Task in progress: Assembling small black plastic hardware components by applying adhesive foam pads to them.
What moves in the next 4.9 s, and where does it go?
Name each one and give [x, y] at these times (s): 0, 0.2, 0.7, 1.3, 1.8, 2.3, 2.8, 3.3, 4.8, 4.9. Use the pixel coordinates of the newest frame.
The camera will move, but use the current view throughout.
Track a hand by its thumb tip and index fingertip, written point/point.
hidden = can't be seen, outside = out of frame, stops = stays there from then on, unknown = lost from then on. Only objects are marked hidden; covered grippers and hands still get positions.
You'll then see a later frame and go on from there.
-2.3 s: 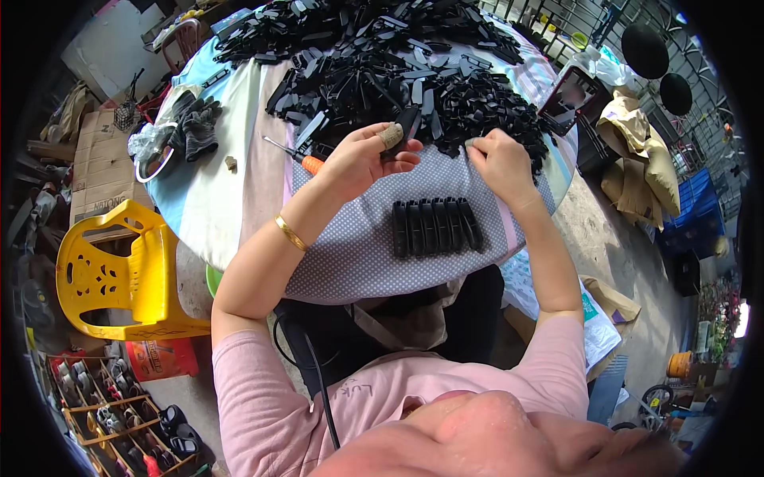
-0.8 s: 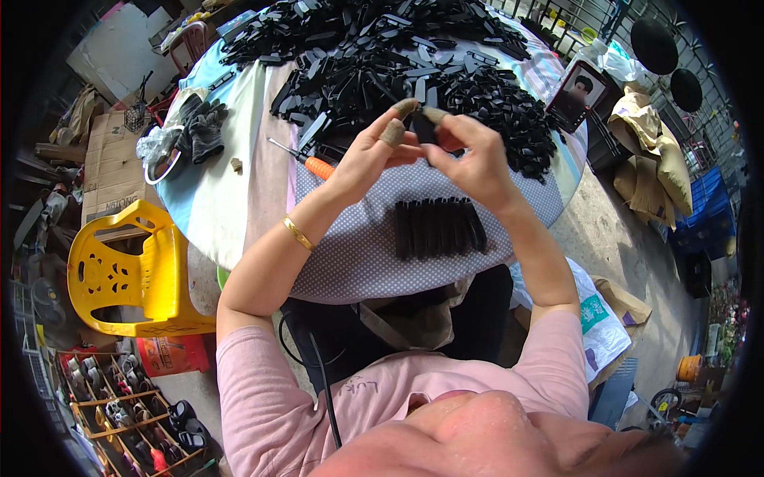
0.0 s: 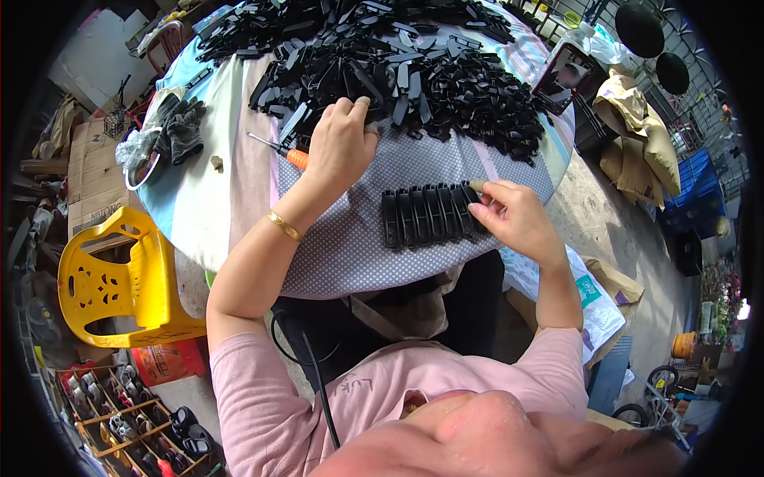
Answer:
black plastic clip: hidden [365, 122] [393, 129] [387, 134] [393, 131] [389, 132] [476, 139] [489, 207] stops
left hand: [369, 131]/[364, 107] [373, 133]/[370, 111] [389, 135]/[392, 116] [377, 121]/[386, 110] [385, 126]/[396, 109] [384, 126]/[389, 103] [396, 137]/[398, 107] [359, 140]/[348, 119] [383, 140]/[383, 130] [384, 133]/[387, 128]
right hand: [478, 210]/[476, 186] [475, 146]/[471, 133] [449, 107]/[455, 106] [399, 111]/[397, 105] [410, 115]/[414, 107] [397, 134]/[400, 118] [481, 156]/[478, 127] [484, 185]/[480, 170] [421, 117]/[417, 115] [421, 118]/[417, 115]

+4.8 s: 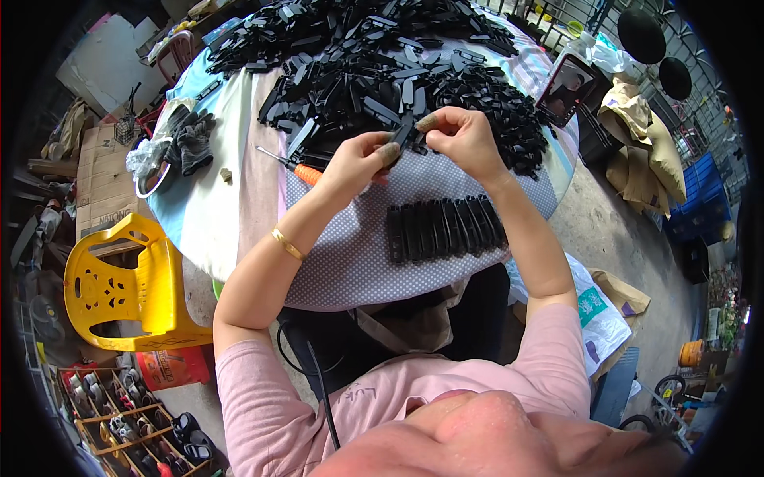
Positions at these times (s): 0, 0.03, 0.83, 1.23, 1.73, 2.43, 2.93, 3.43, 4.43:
black plastic clip: [400, 137] [399, 137] [391, 137] [405, 147] [398, 146] [502, 201] [502, 215] stops
black plastic clip: hidden hidden hidden hidden hidden hidden hidden [380, 149] [408, 151]
left hand: [389, 155]/[389, 145] [390, 148]/[393, 143] [379, 130]/[394, 128] [403, 148]/[411, 131] [400, 144]/[410, 130] [342, 151]/[353, 131] [355, 154]/[356, 145] [368, 165]/[381, 143] [395, 142]/[408, 118]
right hand: [426, 133]/[422, 130] [426, 133]/[422, 130] [425, 138]/[421, 130] [424, 131]/[425, 125] [414, 144]/[415, 135] [506, 204]/[504, 181] [469, 155]/[466, 147] [439, 155]/[445, 148] [415, 138]/[420, 124]

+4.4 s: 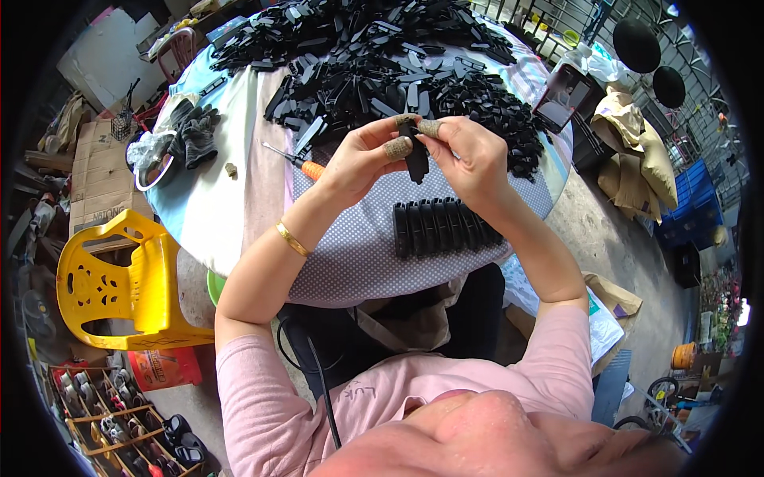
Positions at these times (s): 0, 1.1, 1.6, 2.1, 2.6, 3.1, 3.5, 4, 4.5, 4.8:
black plastic clip: [414, 151] [517, 196] [508, 208] stops
black plastic clip: hidden [371, 148] [383, 141] [407, 161] [414, 158] [421, 147] [424, 159] [418, 161] [422, 163] [499, 153]
left hand: [403, 142]/[414, 121] [366, 156]/[361, 131] [376, 153]/[370, 137] [408, 159]/[408, 148] [407, 151]/[419, 142] [407, 150]/[407, 114] [416, 154]/[412, 114] [404, 144]/[411, 117] [402, 146]/[415, 124] [415, 157]/[422, 125]
right hand: [423, 138]/[428, 126] [518, 204]/[518, 179] [506, 203]/[509, 184] [515, 169]/[516, 165] [508, 135]/[508, 132] [436, 131]/[433, 121] [429, 139]/[423, 126] [428, 141]/[428, 131] [420, 181]/[429, 155] [497, 178]/[501, 146]

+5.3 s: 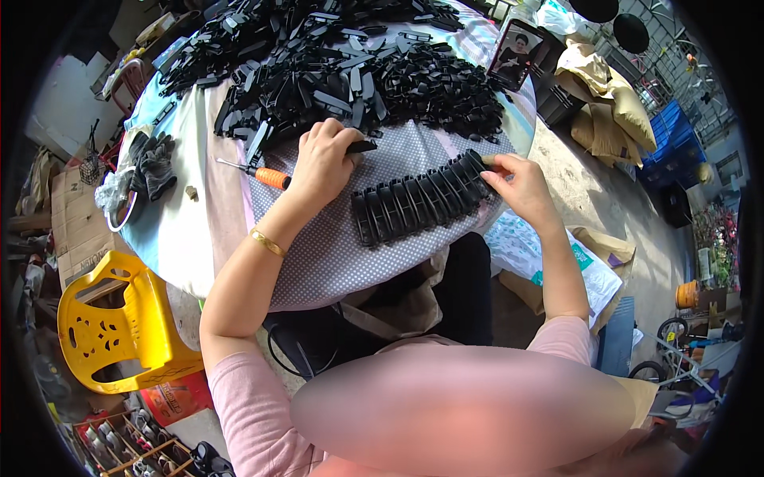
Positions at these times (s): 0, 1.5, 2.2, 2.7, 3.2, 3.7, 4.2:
black plastic clip: [359, 147] [344, 147] [383, 156] [377, 156] [346, 193] [340, 202] [348, 218]
left hand: [352, 154]/[355, 137] [340, 131]/[357, 130] [373, 147]/[389, 127] [373, 154]/[383, 129] [313, 106]/[315, 105] [332, 129]/[349, 99] [333, 110]/[335, 99]
right hand: [487, 175]/[487, 159] [477, 145]/[477, 134] [399, 142]/[405, 131] [380, 171]/[392, 150] [342, 202]/[338, 167] [327, 226]/[342, 207] [379, 138]/[380, 133]

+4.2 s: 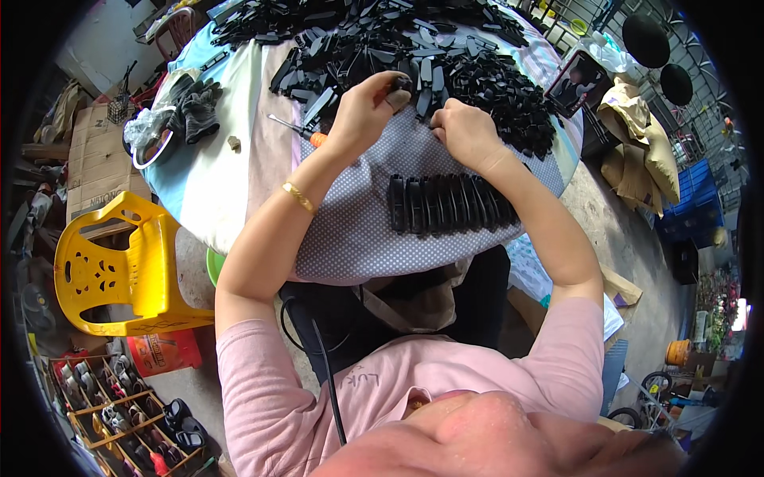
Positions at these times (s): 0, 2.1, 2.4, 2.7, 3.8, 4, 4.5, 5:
black plastic clip: [398, 87] [439, 120] [401, 148] [371, 173] [390, 212] stops
black plastic clip: hidden hidden hidden hidden [394, 120] [395, 126] [426, 147] [442, 127]
left hand: [402, 94]/[405, 84] [408, 90]/[419, 88] [337, 77]/[324, 71] [343, 101]/[332, 83] [395, 99]/[409, 104] [401, 104]/[413, 106] [428, 128]/[447, 125] [432, 121]/[447, 112]
right hand: [435, 132]/[437, 127] [415, 130]/[423, 101] [362, 195]/[368, 173] [360, 200]/[375, 184] [459, 124]/[459, 111] [461, 125]/[464, 119] [462, 131]/[462, 121] [465, 136]/[469, 131]

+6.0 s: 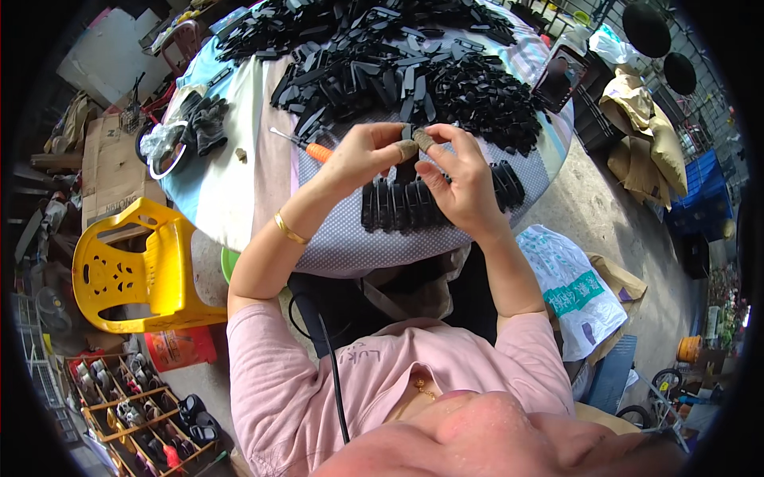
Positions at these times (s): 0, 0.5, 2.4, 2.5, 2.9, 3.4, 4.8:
black plastic clip: [406, 156] [351, 193] hidden hidden hidden hidden [347, 202]
black plastic clip: [362, 132] [362, 132] [406, 142] [405, 142] [407, 143] [408, 148] hidden
left hand: [408, 145]/[414, 135] [346, 189]/[355, 173] [405, 139]/[418, 125] [403, 138]/[417, 125] [382, 141]/[390, 124] [397, 151]/[408, 141] [330, 152]/[328, 141]
right hand: [423, 163]/[427, 149] [442, 150]/[444, 137] [423, 139]/[429, 134] [422, 140]/[428, 136] [412, 164]/[423, 146] [431, 193]/[457, 161] [443, 136]/[448, 128]

